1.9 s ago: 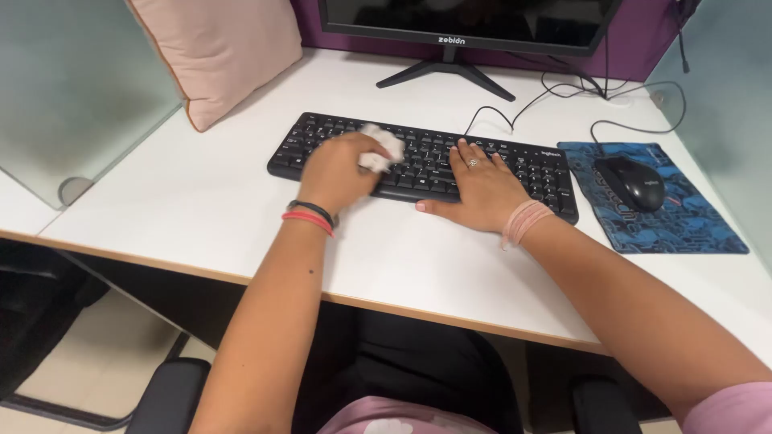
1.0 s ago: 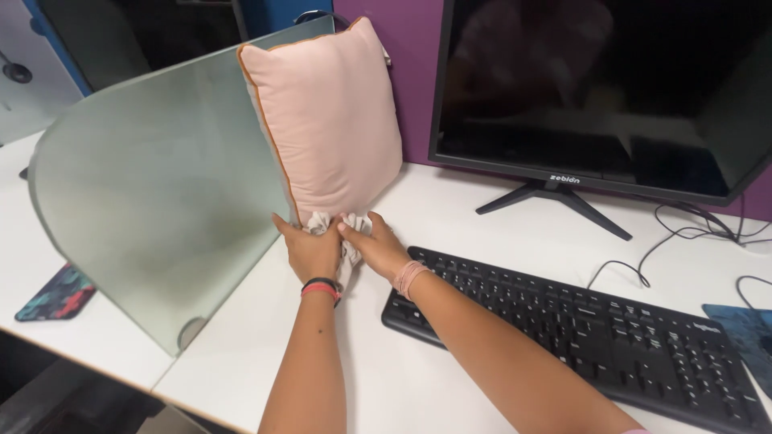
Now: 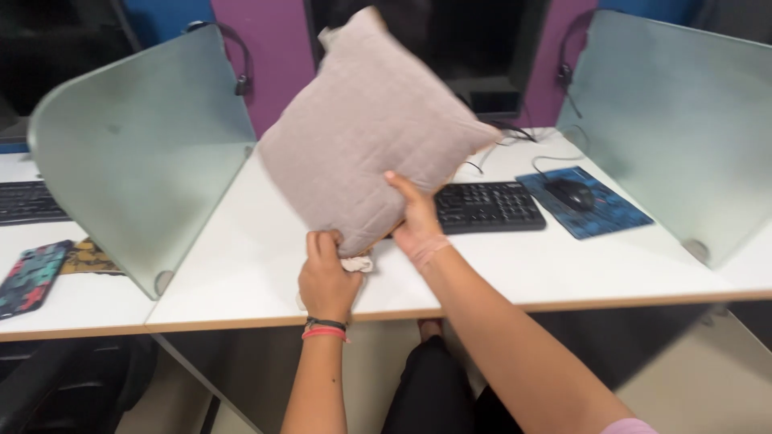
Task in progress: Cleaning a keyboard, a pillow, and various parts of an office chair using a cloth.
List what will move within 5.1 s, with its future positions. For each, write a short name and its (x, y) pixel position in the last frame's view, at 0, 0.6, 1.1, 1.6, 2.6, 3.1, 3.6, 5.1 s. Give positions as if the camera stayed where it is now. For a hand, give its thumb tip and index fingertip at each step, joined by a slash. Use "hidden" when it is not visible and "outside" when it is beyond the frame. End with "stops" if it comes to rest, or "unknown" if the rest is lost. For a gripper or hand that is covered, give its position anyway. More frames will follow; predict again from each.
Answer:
white cleaning cloth: (355, 263) (520, 293) outside outside (714, 351) (636, 295) (488, 209) outside
pink and grey pillow: (368, 139) (610, 314) outside outside outside outside (618, 254) hidden
left hand: (357, 251)/(333, 241) (514, 259)/(512, 253) outside outside (719, 370)/(695, 333) (662, 298)/(632, 287) (505, 217)/(493, 206) outside
right hand: (388, 177)/(393, 161) (701, 329)/(661, 320) outside outside outside outside (695, 233)/(643, 235) outside

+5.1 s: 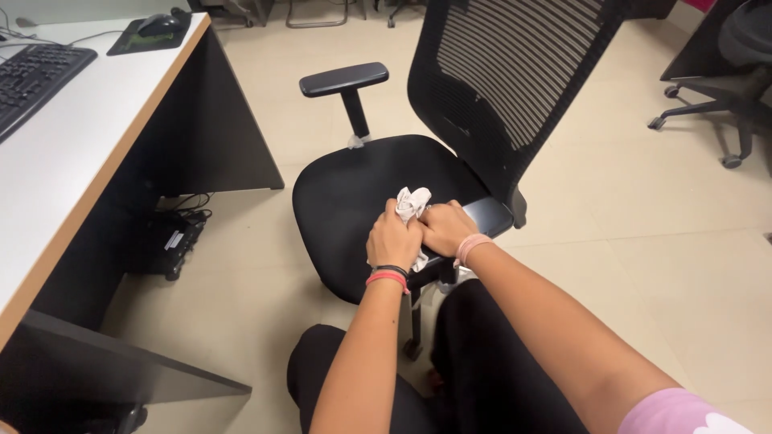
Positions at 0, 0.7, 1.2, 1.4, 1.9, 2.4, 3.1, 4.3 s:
white cleaning cloth: (413, 211) (469, 213) (376, 169) (364, 179) (367, 181) (370, 192) (378, 197) (446, 180)
black mesh-back office chair: (410, 169) (456, 167) (473, 173) (470, 174) (469, 175) (475, 179) (475, 176) (495, 189)
left hand: (412, 214)/(400, 210) (468, 219)/(454, 209) (376, 183)/(362, 160) (354, 179)/(351, 161) (354, 181)/(355, 160) (357, 192)/(360, 173) (361, 193)/(365, 175) (461, 194)/(465, 181)
right hand: (415, 224)/(425, 234) (564, 202)/(583, 158) (578, 189)/(620, 160) (585, 191)/(603, 151) (597, 194)/(602, 155) (607, 211)/(615, 172) (608, 211)/(616, 173) (514, 271)/(510, 214)

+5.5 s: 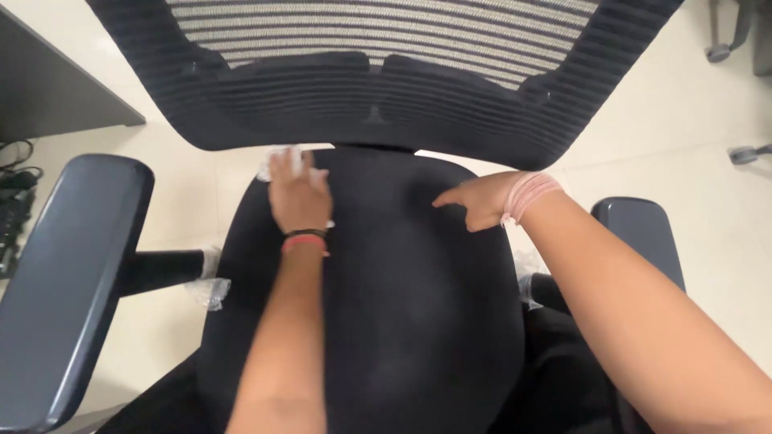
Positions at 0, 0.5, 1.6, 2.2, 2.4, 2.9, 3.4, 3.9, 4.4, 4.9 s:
white cleaning cloth: (287, 166) (452, 229) (279, 186) (333, 180) (329, 178) (430, 231) (427, 245) (380, 173) (305, 169) (416, 156)
left hand: (323, 173)/(306, 157) (494, 215)/(500, 185) (294, 192)/(267, 169) (315, 185)/(299, 159) (349, 204)/(329, 174) (411, 212)/(415, 199) (413, 278)/(436, 253) (403, 188)/(393, 164) (292, 192)/(288, 167) (461, 176)/(458, 159)
right hand: (483, 226)/(437, 206) (481, 212)/(441, 190) (482, 201)/(456, 179) (491, 188)/(466, 166) (488, 187)/(463, 166) (487, 188)/(463, 171) (482, 191)/(452, 173) (489, 200)/(442, 178) (504, 185)/(463, 162) (471, 175)/(438, 162)

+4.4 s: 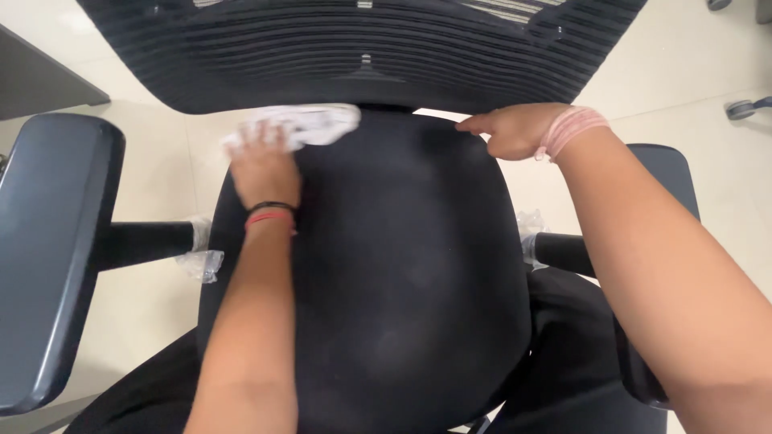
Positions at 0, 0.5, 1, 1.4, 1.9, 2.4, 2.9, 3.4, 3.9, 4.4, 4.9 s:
white cleaning cloth: (296, 127) (413, 118) (456, 193) (377, 142) (475, 218) (432, 183) (281, 145) (380, 122) (283, 117) (405, 129) (255, 129)
left hand: (282, 151)/(278, 124) (459, 142)/(457, 123) (442, 176)/(452, 181) (409, 184)/(383, 166) (481, 201)/(477, 182) (434, 171)/(420, 154) (329, 154)/(307, 137) (437, 133)/(426, 133) (314, 105)/(295, 107) (463, 145)/(461, 132) (324, 107)/(301, 103)
right hand: (502, 149)/(461, 125) (469, 137)/(436, 123) (521, 154)/(499, 152) (537, 177)/(504, 177) (509, 203)/(480, 173) (450, 178)/(461, 137) (459, 185)/(456, 156) (463, 191)/(439, 163) (483, 186)/(451, 158) (479, 195)/(443, 179) (476, 193)/(442, 169)

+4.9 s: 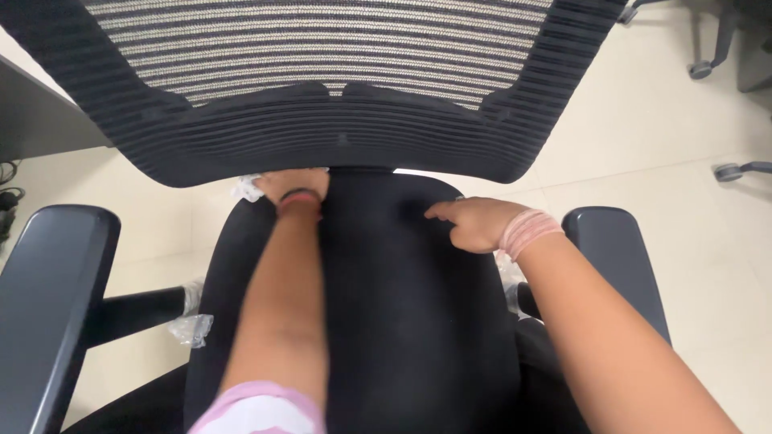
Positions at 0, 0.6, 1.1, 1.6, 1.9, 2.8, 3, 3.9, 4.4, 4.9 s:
white cleaning cloth: (251, 187) (395, 170) (423, 217) (347, 211) (323, 202) (306, 183) (305, 186) (310, 198) (437, 204) (265, 205)
black mesh-back office chair: (356, 211) (356, 211) (356, 211) (356, 211) (356, 211) (356, 211) (356, 211) (376, 221) (361, 217) (358, 220)
left hand: (315, 163)/(293, 160) (454, 188)/(443, 191) (395, 197)/(414, 200) (307, 210)/(282, 206) (369, 224)/(354, 191) (364, 175)/(355, 164) (364, 180)/(353, 163) (374, 176)/(353, 157) (482, 229)/(474, 220) (268, 193)/(270, 177)
right hand: (463, 236)/(429, 214) (469, 230)/(433, 210) (467, 217)/(430, 187) (456, 243)/(436, 207) (459, 244)/(432, 207) (473, 222)/(442, 190) (467, 221)/(439, 187) (465, 210)/(450, 183) stops

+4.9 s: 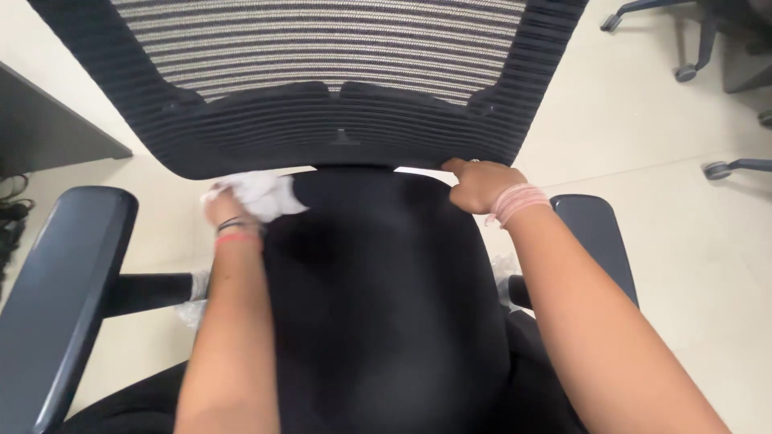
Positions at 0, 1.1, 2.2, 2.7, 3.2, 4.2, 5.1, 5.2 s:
white cleaning cloth: (259, 195) (360, 167) (312, 123) (380, 71) outside (206, 38) (123, 146) (125, 121)
black mesh-back office chair: (350, 205) (352, 204) (385, 189) (387, 171) (396, 164) (390, 171) (368, 176) (367, 166)
left hand: (262, 182)/(264, 166) (328, 150)/(347, 153) (308, 116)/(328, 120) (445, 85)/(403, 48) outside (249, 101)/(225, 27) (160, 192)/(140, 154) (153, 160)/(142, 127)
right hand: (463, 193)/(446, 165) (469, 195)/(454, 162) (494, 172)/(468, 152) (586, 96)/(635, 80) (559, 102)/(589, 80) (543, 120)/(554, 112) (516, 136)/(563, 130) (515, 136)/(565, 126)

